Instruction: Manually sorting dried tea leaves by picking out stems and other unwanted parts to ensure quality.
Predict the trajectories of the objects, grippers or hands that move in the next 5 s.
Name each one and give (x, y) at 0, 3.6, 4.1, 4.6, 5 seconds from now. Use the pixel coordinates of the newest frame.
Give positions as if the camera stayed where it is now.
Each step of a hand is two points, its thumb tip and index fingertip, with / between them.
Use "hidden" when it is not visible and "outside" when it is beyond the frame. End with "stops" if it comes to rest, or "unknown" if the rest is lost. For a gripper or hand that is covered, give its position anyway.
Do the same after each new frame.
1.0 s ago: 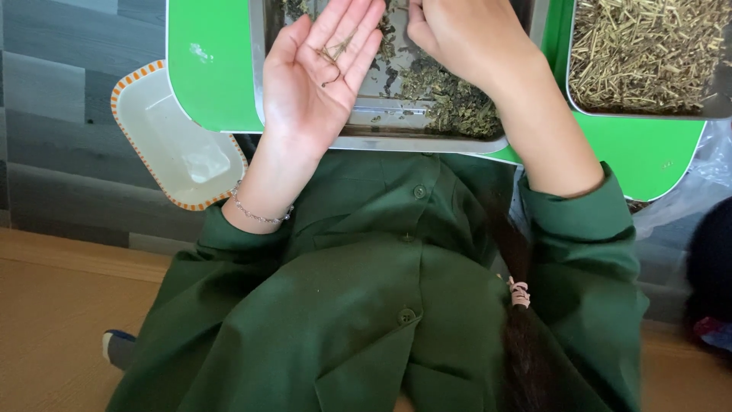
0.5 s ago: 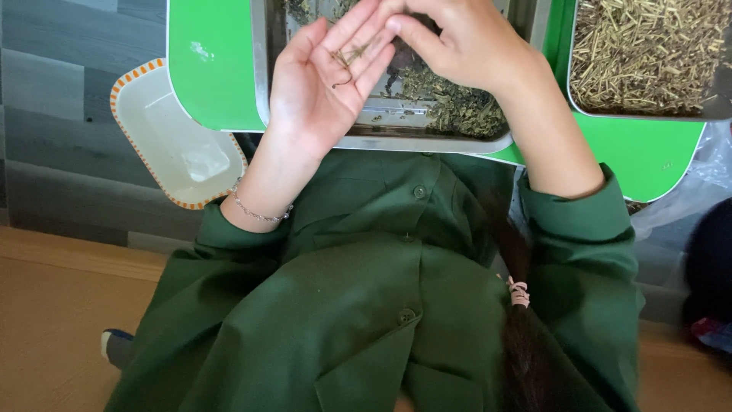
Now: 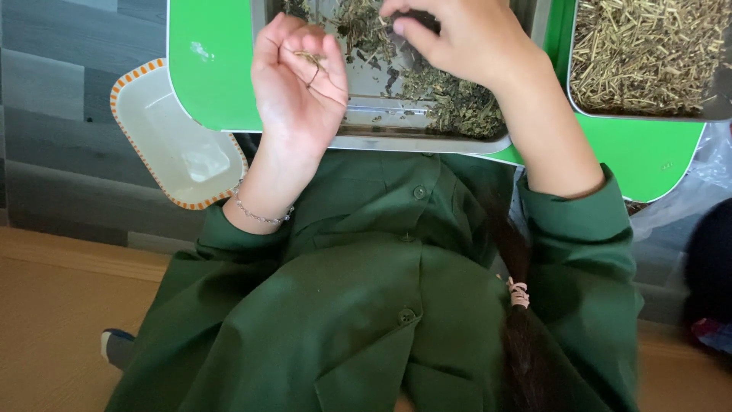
small bunch of dried tea stems: (312, 62) (325, 58) (352, 66) (310, 46) (312, 46)
left hand: (287, 20)/(288, 45) (296, 19)/outside (333, 23)/(383, 11) (277, 15)/outside (281, 15)/outside
right hand: (400, 24)/(390, 11) (413, 27)/(415, 29) (375, 36)/(357, 32) (400, 28)/(392, 35) (395, 55)/(396, 50)

